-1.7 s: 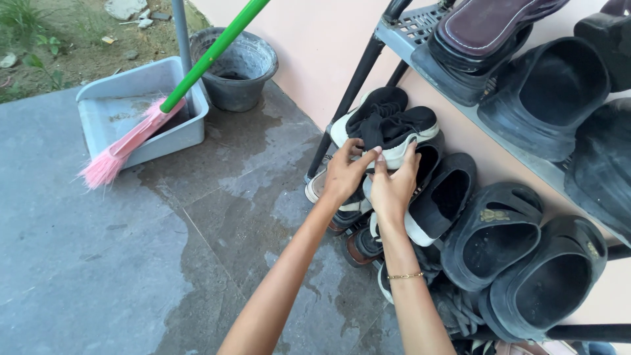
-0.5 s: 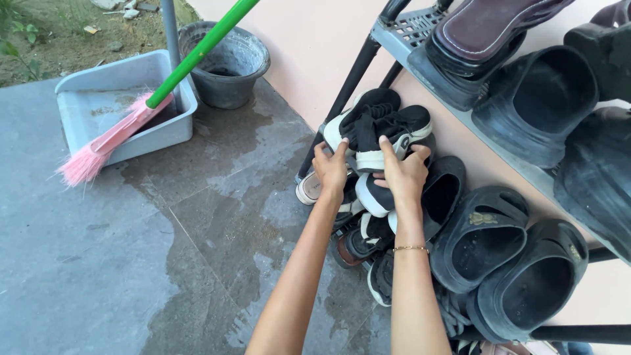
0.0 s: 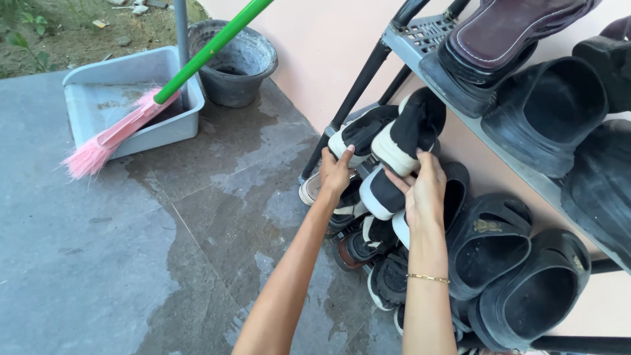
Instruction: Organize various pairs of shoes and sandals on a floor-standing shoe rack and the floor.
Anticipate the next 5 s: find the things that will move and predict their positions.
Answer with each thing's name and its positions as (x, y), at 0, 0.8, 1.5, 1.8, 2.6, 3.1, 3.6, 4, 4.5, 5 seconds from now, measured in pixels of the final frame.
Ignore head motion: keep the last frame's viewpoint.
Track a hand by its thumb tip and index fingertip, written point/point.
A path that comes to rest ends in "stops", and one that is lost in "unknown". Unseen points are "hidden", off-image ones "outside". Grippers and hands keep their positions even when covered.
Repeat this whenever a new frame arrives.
black lace-up sneaker with white sole: (363, 133) (264, 175) (170, 243) stops
black lace-up sneaker with white sole: (410, 131) (294, 214) (285, 278) (285, 278) (285, 278) (285, 278) hidden hidden hidden hidden
dark grey slip-on shoe: (383, 191) (383, 191) (383, 191) (446, 171) (385, 187) (215, 236) (199, 255) stops
dark grey slip-on shoe: (453, 195) (453, 195) (453, 195) (465, 205) (431, 221) (289, 267) (286, 249) stops
pair of dark grey slide sandals: (513, 268) (513, 268) (513, 268) (514, 261) (445, 239) (313, 299) (301, 293) stops
black flip-flop: hidden hidden hidden hidden hidden (475, 246) (475, 246) (475, 246) (461, 236) (453, 243)
black flip-flop: hidden hidden hidden hidden (564, 301) (564, 301) (502, 287) (520, 274) (493, 248) (483, 241)
left hand: (352, 146)/(338, 148) (225, 171)/(239, 176) (328, 157)/(324, 137) (426, 240)/(435, 206) (339, 232)/(348, 201) (263, 292)/(260, 265) (360, 245)/(363, 211) (412, 271)/(401, 250) (453, 264)/(426, 251) (453, 269)/(433, 254)
right hand: (422, 150)/(409, 146) (294, 270)/(293, 246) (434, 261)/(444, 244) (497, 260)/(535, 243) (470, 235)/(475, 209) (344, 309)/(337, 275) (488, 254)/(504, 268) (538, 256)/(546, 263) (479, 216)/(489, 218) (460, 214)/(469, 212)

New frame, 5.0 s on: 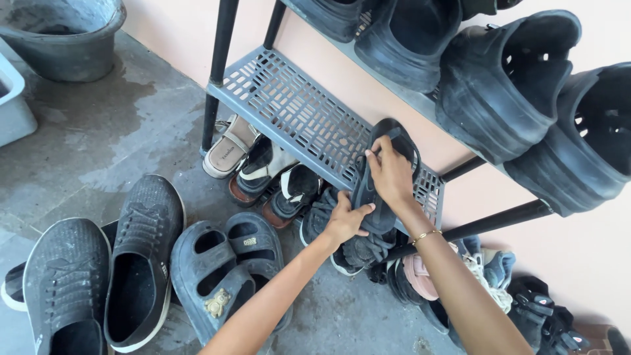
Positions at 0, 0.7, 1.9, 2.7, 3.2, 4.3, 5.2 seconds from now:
black flip-flop: (367, 182) (370, 196) (434, 212) outside outside outside outside
black flip-flop: (388, 176) (386, 194) (295, 208) (412, 341) outside (402, 340) (397, 341)
left hand: (373, 206)/(355, 196) (359, 214)/(355, 201) (200, 165)/(239, 152) (383, 276)/(382, 294) (409, 332)/(403, 307) (395, 337)/(390, 312) (392, 330)/(388, 311)
right hand: (368, 152)/(375, 148) (406, 208)/(424, 196) (417, 236)/(389, 207) outside outside outside outside

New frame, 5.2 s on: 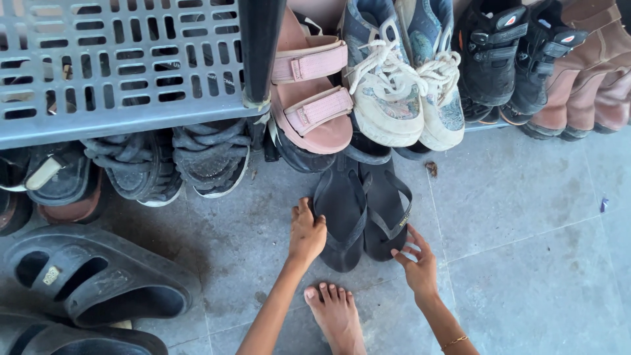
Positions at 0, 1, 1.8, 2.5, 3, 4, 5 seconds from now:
pair of dark grey slide sandals: (94, 296) (94, 296) (73, 302) outside outside outside outside
black flip-flop: (385, 208) outside outside outside hidden hidden hidden
left hand: (320, 217)/(308, 198) (79, 274)/(56, 245) outside outside outside outside outside
right hand: (392, 255)/(406, 226) (197, 260)/(184, 243) outside/(66, 306) outside outside outside outside

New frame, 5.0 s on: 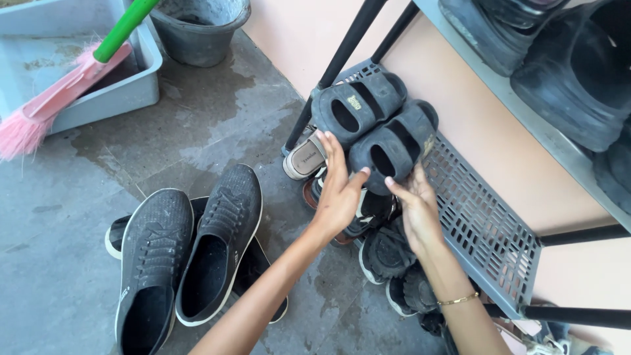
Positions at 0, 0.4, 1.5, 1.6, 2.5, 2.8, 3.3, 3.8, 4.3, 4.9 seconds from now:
dark grey slip-on shoe: (155, 268) (155, 268) (155, 268) (155, 268) (180, 249) (191, 222) (263, 215) (250, 225) (259, 222) (287, 236)
dark grey slip-on shoe: (220, 245) (220, 245) (220, 245) (220, 245) (238, 227) (250, 246) (288, 261) (287, 261) (279, 263) (260, 281)
pair of dark grey slide sandals: (377, 126) (380, 110) (394, 109) stops
left hand: (363, 168)/(324, 132) (376, 167)/(338, 124) (306, 161)/(295, 130) (268, 170)/(259, 141) (178, 272)/(137, 224) (174, 230)/(156, 199) (239, 203)/(258, 186) (288, 231)/(282, 203) (265, 239)/(268, 234) (271, 246)/(276, 247)
right hand: (386, 180)/(407, 151) (401, 163)/(415, 134) (392, 181)/(405, 168) (358, 199)/(365, 189) (243, 236)/(267, 187) (255, 253)/(288, 203) (290, 273)/(331, 267) (275, 281)/(316, 267) (307, 269)/(321, 255) (312, 289)/(304, 229)

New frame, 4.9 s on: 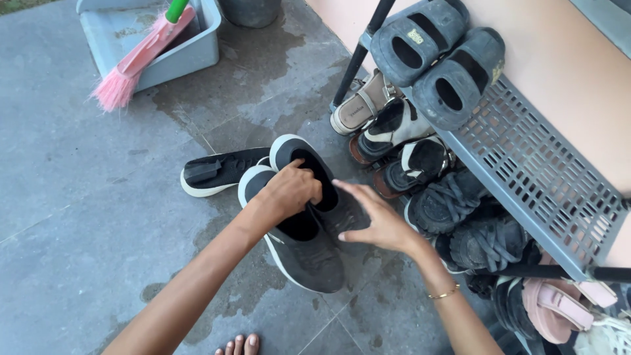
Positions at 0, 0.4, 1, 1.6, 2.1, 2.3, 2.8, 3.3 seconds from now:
dark grey slip-on shoe: (320, 192) (329, 201) (372, 232) outside outside outside outside outside
dark grey slip-on shoe: (294, 235) (295, 228) (319, 241) (603, 210) outside outside outside outside
left hand: (305, 202)/(310, 203) (297, 191)/(310, 191) (307, 161)/(318, 150) (489, 223)/(496, 189) (558, 256)/(589, 176) (537, 248)/(568, 174) (536, 242)/(539, 169) (535, 245)/(541, 167)
right hand: (342, 239)/(336, 181) (323, 231)/(320, 194) (335, 246)/(335, 218) (594, 225)/(618, 199) (618, 200)/outside (619, 194)/outside (610, 188)/outside (624, 205)/(627, 187)

